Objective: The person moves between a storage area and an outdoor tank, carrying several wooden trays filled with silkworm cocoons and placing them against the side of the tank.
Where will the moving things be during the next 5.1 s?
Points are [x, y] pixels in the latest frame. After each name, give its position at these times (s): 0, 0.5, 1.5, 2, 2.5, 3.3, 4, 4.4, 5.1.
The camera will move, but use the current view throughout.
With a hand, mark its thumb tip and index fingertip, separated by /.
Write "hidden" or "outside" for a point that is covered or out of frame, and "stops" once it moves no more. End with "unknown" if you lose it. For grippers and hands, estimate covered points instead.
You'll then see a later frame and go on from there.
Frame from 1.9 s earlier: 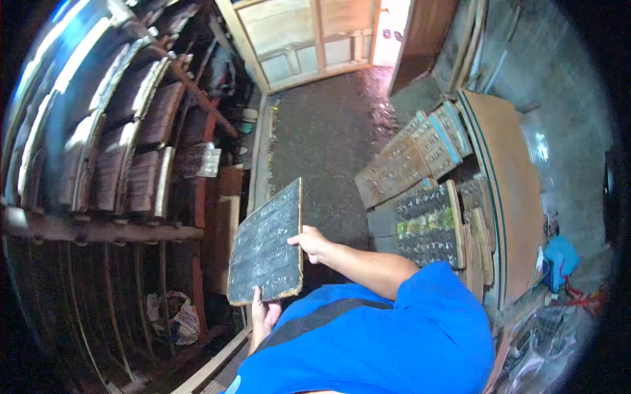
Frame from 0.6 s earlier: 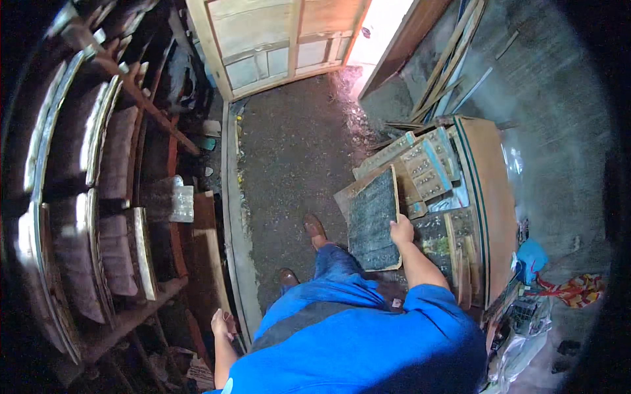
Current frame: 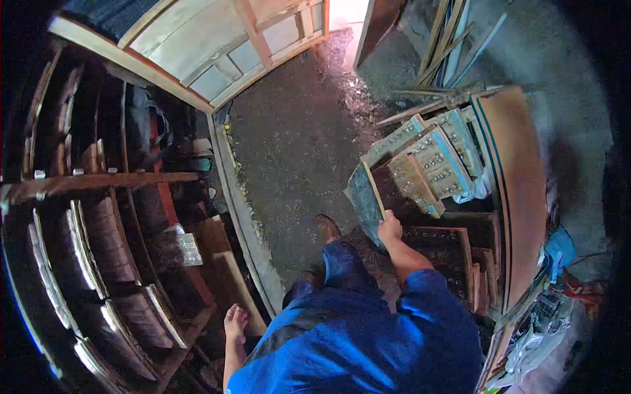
small dark wooden-edged tray: [366, 202] [361, 201] [382, 220] [375, 209] hidden hidden hidden hidden hidden
left hand: [238, 308]/[236, 304] [239, 316]/[237, 313] [252, 309]/[247, 305] [269, 327]/[266, 324] [307, 338]/[309, 336] [315, 340]/[316, 337] [303, 329]/[305, 330] [288, 329]/[291, 326] [334, 359]/[338, 357]
right hand: [382, 221]/[387, 214] [376, 222]/[380, 217] [395, 243]/[399, 236] [361, 220]/[366, 213] [333, 192]/[336, 193] [303, 239]/[303, 228] [280, 212]/[283, 207] [273, 193]/[278, 188] [256, 199]/[259, 195]

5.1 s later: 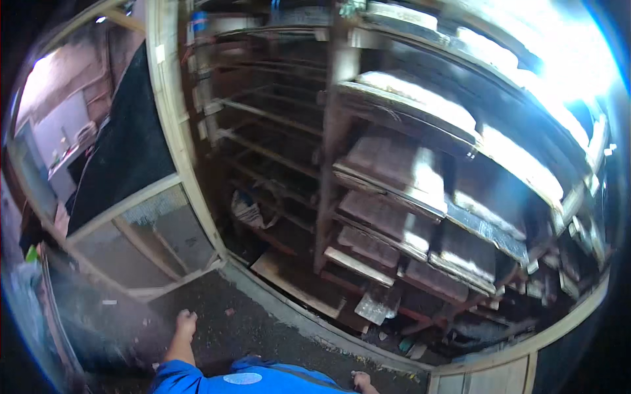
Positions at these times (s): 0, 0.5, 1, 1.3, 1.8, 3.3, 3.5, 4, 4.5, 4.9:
wood-framed mesh door with sagging black plastic: [123, 207] [123, 207] [131, 216] [139, 233] [141, 244] [156, 297] [171, 277] [170, 280] [182, 279] [189, 270]
left hand: [198, 313]/[194, 313] [129, 231]/[115, 218] [120, 230]/[113, 212] [120, 233]/[110, 216] [121, 231]/[111, 213] [232, 355]/[226, 343] [223, 380]/[218, 383] [222, 381]/[213, 380] [240, 384]/[228, 379] [253, 383]/[235, 374]
right hand: [352, 374]/[353, 377] [353, 372]/[357, 369] [350, 359]/[350, 359] [344, 352]/[346, 352] [349, 355]/[349, 352] [356, 391]/[358, 392] [346, 390]/[348, 393] outside stops

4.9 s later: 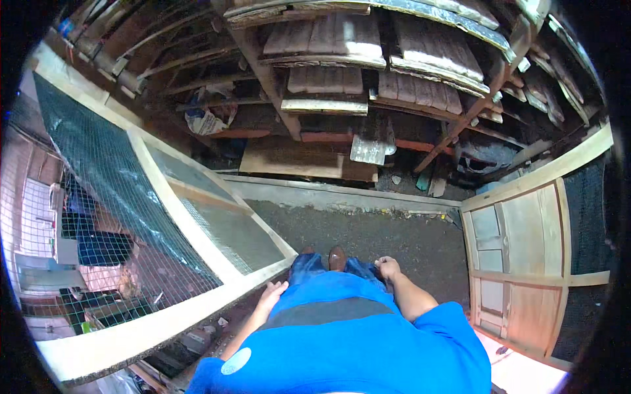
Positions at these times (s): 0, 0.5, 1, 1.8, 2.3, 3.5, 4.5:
wood-framed mesh door with sagging black plastic: [170, 207] [143, 187] [113, 161] [166, 89] [183, 73] [281, 91] [382, 135]
wood-panelled door with black plastic: [557, 276] [557, 276] [557, 276] [557, 276] [557, 276] [557, 276] [593, 261]
right hand: [375, 261]/[378, 264] [374, 260]/[377, 264] [385, 266]/[386, 269] [390, 278]/[390, 282] [386, 286]/[384, 290] [427, 284]/[430, 286] [554, 252]/[567, 253]

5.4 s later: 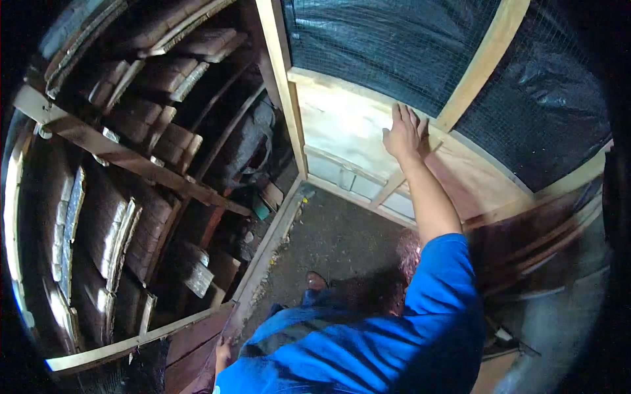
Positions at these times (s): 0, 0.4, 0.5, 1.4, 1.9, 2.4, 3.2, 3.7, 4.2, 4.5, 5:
wood-panelled door with black plastic: [439, 128] [425, 162] [423, 164] [419, 251] [408, 300] [395, 256] [140, 217] [131, 192] [106, 197] [123, 188] [151, 197]
left hand: [229, 337]/[223, 334] [226, 342]/[222, 338] [225, 346]/[221, 341] [225, 343]/[221, 334] [242, 359]/[235, 346] outside/[270, 374] outside/[181, 386] [150, 380]/[130, 361] [88, 359]/[65, 363] [84, 350]/[63, 351] unknown
right hand: [387, 130]/[398, 105] [472, 219]/[506, 203] [497, 249]/[534, 247] [463, 364]/[491, 380] [415, 378]/[448, 383] [375, 387]/[399, 377] outside/[284, 387] [348, 354]/[355, 345] [318, 339]/[326, 333] [309, 334]/[318, 329] [340, 368]/[347, 362]

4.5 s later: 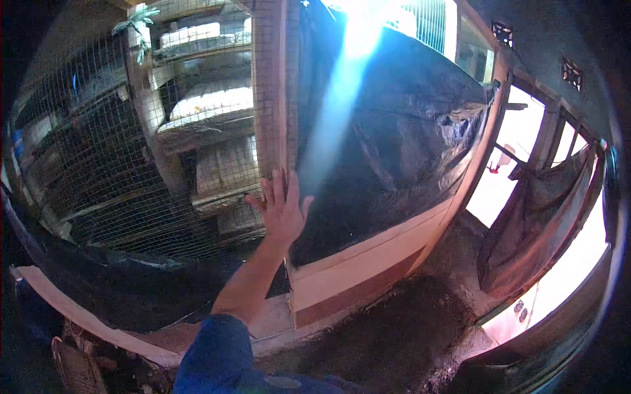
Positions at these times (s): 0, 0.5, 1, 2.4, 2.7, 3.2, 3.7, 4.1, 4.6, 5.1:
wood-panelled door with black plastic: [385, 182] [386, 209] stops
left hand: [309, 197]/[289, 172] [291, 174]/[267, 150] [265, 162]/[248, 141] [277, 318]/[289, 303] [282, 327]/[294, 311] [251, 341]/[267, 329] [231, 348]/[247, 339] [241, 351]/[255, 344] [238, 350]/[250, 342] [236, 348]/[247, 340]
right hand: [372, 357]/[376, 359] outside outside outside outside outside outside outside outside outside

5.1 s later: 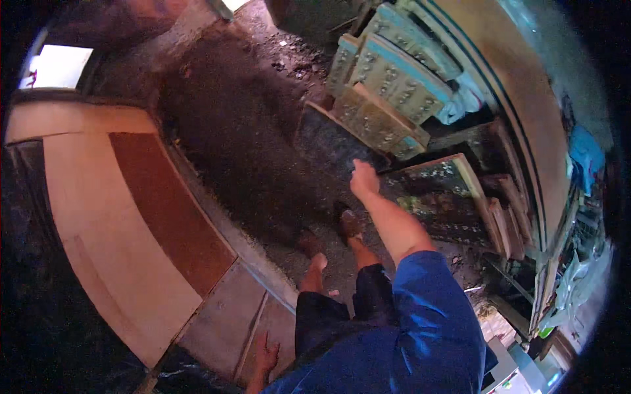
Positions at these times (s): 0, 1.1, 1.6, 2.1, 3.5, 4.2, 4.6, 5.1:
small dark wooden-edged tray: [337, 146] [347, 157] stops
green-stained wooden tray: [442, 202] [422, 217] [424, 224] [421, 266] [375, 273] [356, 277] [335, 290] [339, 285]
narrow wooden tray: [501, 229] [501, 229] [501, 229] [501, 229] [453, 239] [364, 304] [423, 289] [425, 270]
left hand: [278, 344]/[266, 331] [273, 294]/[263, 276] [346, 294]/[354, 264] [386, 293]/[417, 266] [344, 304]/[347, 290] [358, 308]/[360, 290] [339, 313]/[341, 291] [339, 309]/[343, 292]
right hand: [356, 172]/[356, 163] [443, 238]/[455, 228] [447, 252]/[451, 239] [426, 280]/[424, 271] [464, 250]/[468, 234] [398, 296]/[401, 269] [365, 304]/[363, 285] [361, 297]/[364, 281]

